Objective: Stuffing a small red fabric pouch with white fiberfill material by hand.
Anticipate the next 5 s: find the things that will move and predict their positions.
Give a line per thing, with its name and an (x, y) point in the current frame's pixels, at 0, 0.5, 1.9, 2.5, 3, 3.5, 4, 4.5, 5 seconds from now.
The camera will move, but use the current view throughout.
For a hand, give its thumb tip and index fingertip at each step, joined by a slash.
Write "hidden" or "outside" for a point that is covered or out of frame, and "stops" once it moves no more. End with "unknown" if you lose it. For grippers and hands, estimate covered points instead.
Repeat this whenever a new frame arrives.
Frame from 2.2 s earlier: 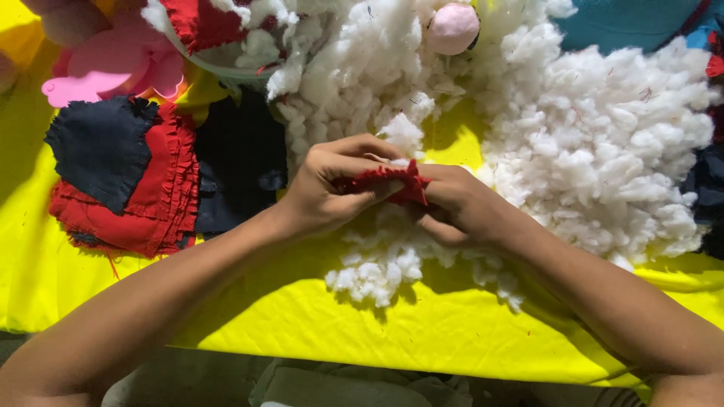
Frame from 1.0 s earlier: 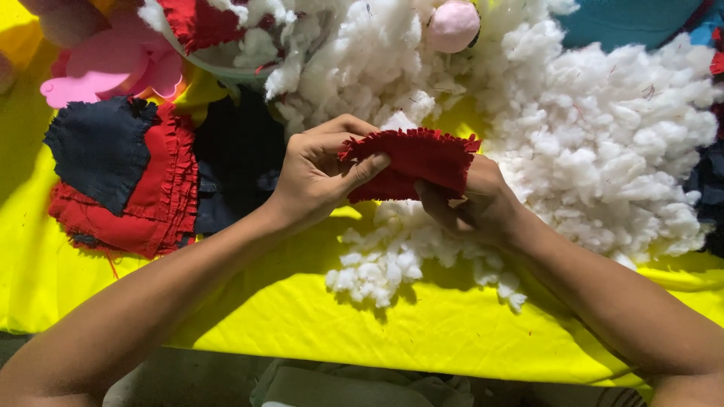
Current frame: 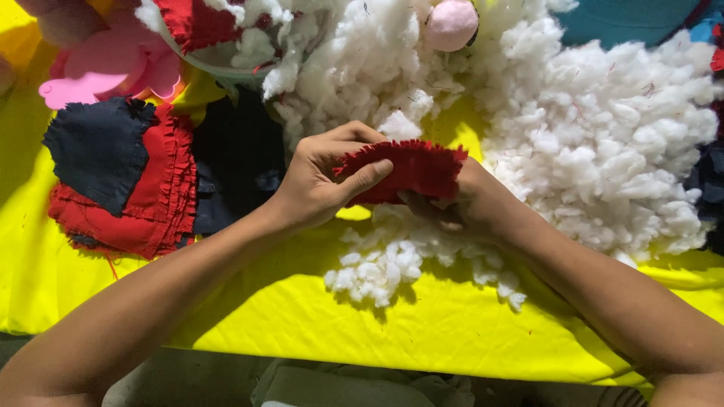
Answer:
small red fabric pouch: (405, 172) (406, 176) (405, 168) (403, 170) (406, 166) (402, 168) (397, 184) stops
left hand: (390, 164)/(397, 168) (394, 170)/(402, 176) (376, 145)/(388, 173) (382, 150)/(387, 179) (390, 162)/(383, 182) (395, 166)/(391, 178) (399, 173)/(397, 193) (392, 161)/(395, 173) (391, 165)/(401, 168)
right hand: (399, 187)/(399, 193) (405, 194)/(408, 201) (408, 197)/(412, 194) (401, 193)/(405, 184) (405, 192)/(403, 175) (404, 195)/(401, 192) (397, 212)/(396, 208) (391, 211)/(393, 210) (385, 214)/(390, 213)

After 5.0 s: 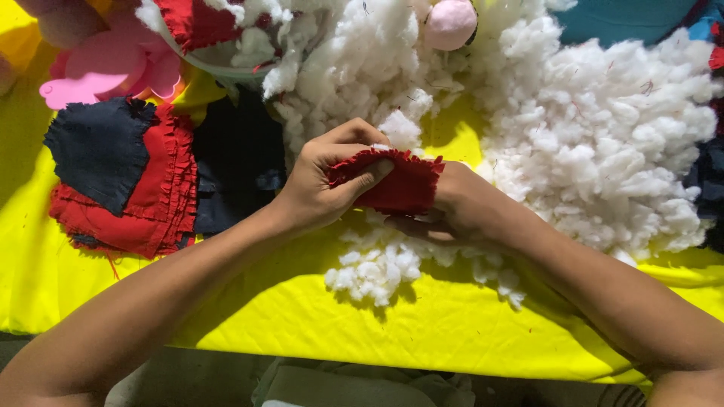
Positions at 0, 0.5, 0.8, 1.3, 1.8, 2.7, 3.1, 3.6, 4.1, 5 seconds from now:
small red fabric pouch: (391, 181) (387, 177) (395, 207) (394, 205) (393, 193) (376, 145) (371, 145) (376, 149) (373, 154) (374, 162)
small white fiberfill tuft: hidden hidden hidden hidden hidden (441, 140) (415, 152) (415, 152) (407, 157) (416, 170)
left hand: (390, 163)/(400, 166) (381, 156)/(387, 174) (401, 196)/(384, 218) (393, 194)/(380, 217) (396, 178)/(384, 201) (359, 132)/(374, 137) (361, 134)/(375, 139) (369, 145)/(387, 141) (392, 177)/(395, 150) (393, 170)/(395, 147)
right hand: (384, 212)/(390, 212) (440, 155)/(435, 140) (397, 183)/(393, 161) (394, 200)/(394, 168) (415, 161)/(411, 162) (452, 144)/(465, 141) (412, 159)/(421, 149) (409, 160)/(417, 140) (415, 158)/(412, 146) (423, 166)/(406, 167)

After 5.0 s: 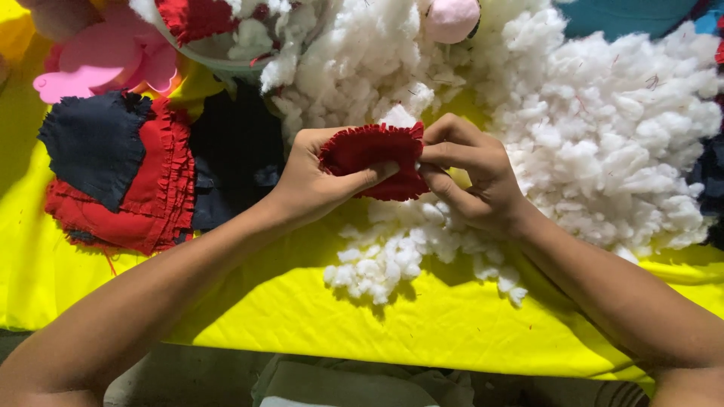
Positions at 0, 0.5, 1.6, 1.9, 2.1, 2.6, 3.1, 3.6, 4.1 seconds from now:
small red fabric pouch: (374, 158) (372, 165) (380, 185) (385, 180) (385, 185) (392, 188) (388, 168) (393, 177) (382, 168)
left hand: (394, 167)/(396, 143) (396, 175)/(393, 150) (407, 202)/(416, 170) (395, 177)/(405, 164) (397, 183)/(407, 167) (413, 196)/(420, 169) (391, 162)/(395, 151) (407, 185)/(403, 167) (397, 163)/(399, 140)
right hand: (424, 162)/(407, 164) (413, 170)/(408, 167) (402, 172)/(403, 155) (408, 168)/(398, 147) (410, 172)/(402, 154) (418, 166)/(413, 160) (417, 155)/(420, 162) (414, 161)/(407, 160) (423, 160)/(423, 151)

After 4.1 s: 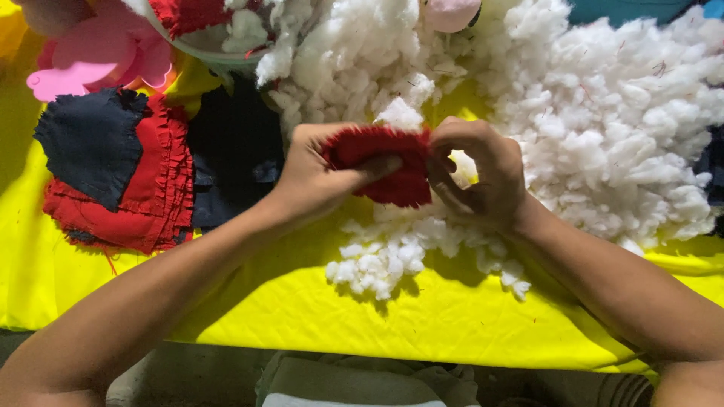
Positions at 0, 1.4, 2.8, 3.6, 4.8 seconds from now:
small red fabric pouch: (382, 163) (403, 151) (405, 163) (407, 157) (332, 78)
left hand: (398, 158)/(400, 134) (394, 149)/(396, 148) (382, 136)/(401, 138) (403, 164)/(403, 140) (343, 125)/(320, 94)
right hand: (425, 154)/(424, 145) (411, 170)/(413, 173) (410, 181)/(409, 188) (392, 178)/(402, 180) (404, 166)/(409, 143)

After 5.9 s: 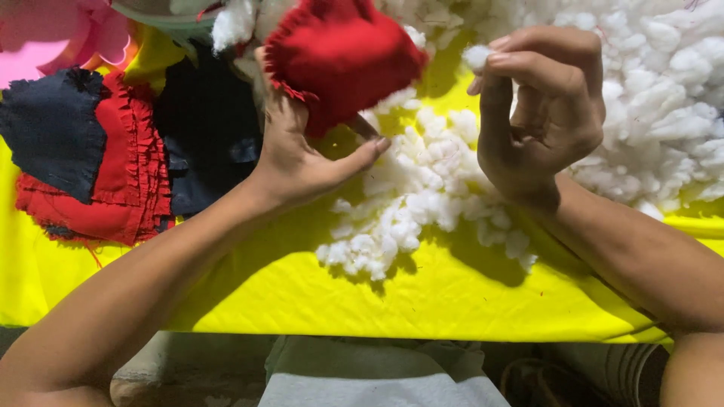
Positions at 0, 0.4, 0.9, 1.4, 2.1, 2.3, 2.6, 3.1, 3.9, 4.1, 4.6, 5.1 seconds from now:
small red fabric pouch: (339, 62) (351, 81) (350, 79) (350, 82) (368, 98) (375, 116) (376, 120) (375, 101) (372, 108) (372, 107) (366, 107) (366, 110)
small white fiberfill tuft: (476, 58) (427, 82) (420, 100) (413, 101) hidden hidden hidden hidden hidden hidden hidden hidden
left hand: (383, 141)/(349, 88) (367, 119)/(329, 68) (360, 106)/(329, 67) (354, 109)/(340, 68) (371, 125)/(357, 84) (375, 131)/(364, 94) (380, 138)/(370, 100) (372, 124)/(370, 86) (372, 122)/(369, 89) (375, 122)/(370, 86) (380, 131)/(371, 85) (379, 124)/(371, 89)
right hand: (500, 60)/(496, 66) (437, 91)/(448, 85) (435, 93)/(434, 94) (426, 94)/(417, 101) (437, 108)/(417, 92) (433, 119)/(418, 122) (436, 112)/(414, 128) (431, 122)/(414, 104) (410, 131)/(400, 113) (426, 122)/(410, 108) (393, 124)/(406, 99) (411, 114)/(407, 99)

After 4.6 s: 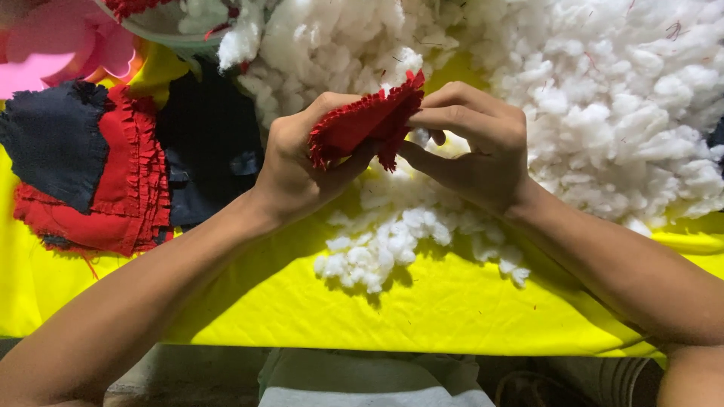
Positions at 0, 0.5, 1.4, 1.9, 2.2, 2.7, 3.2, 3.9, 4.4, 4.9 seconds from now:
small red fabric pouch: (365, 124) (365, 128) (370, 128) (379, 127) (382, 141) (373, 136) (373, 132) (372, 141) (361, 121) (362, 122)
small white fiberfill tuft: hidden hidden hidden hidden hidden hidden (400, 157) (403, 168) (378, 164) hidden
left hand: (379, 148)/(370, 104) (378, 141)/(371, 108) (370, 139)/(377, 117) (410, 193)/(398, 101) (388, 152)/(398, 116) (367, 136)/(374, 114) (378, 150)/(394, 138) (387, 169)/(393, 160) (375, 147)/(383, 140) (383, 150)/(388, 141)
right hand: (391, 141)/(404, 118) (409, 131)/(405, 118) (397, 146)/(393, 132) (412, 153)/(409, 139) (443, 172)/(403, 142) (448, 114)/(424, 108) (407, 157)/(415, 154) (401, 158)/(412, 152) (384, 173)/(386, 155) (387, 169)/(386, 143)

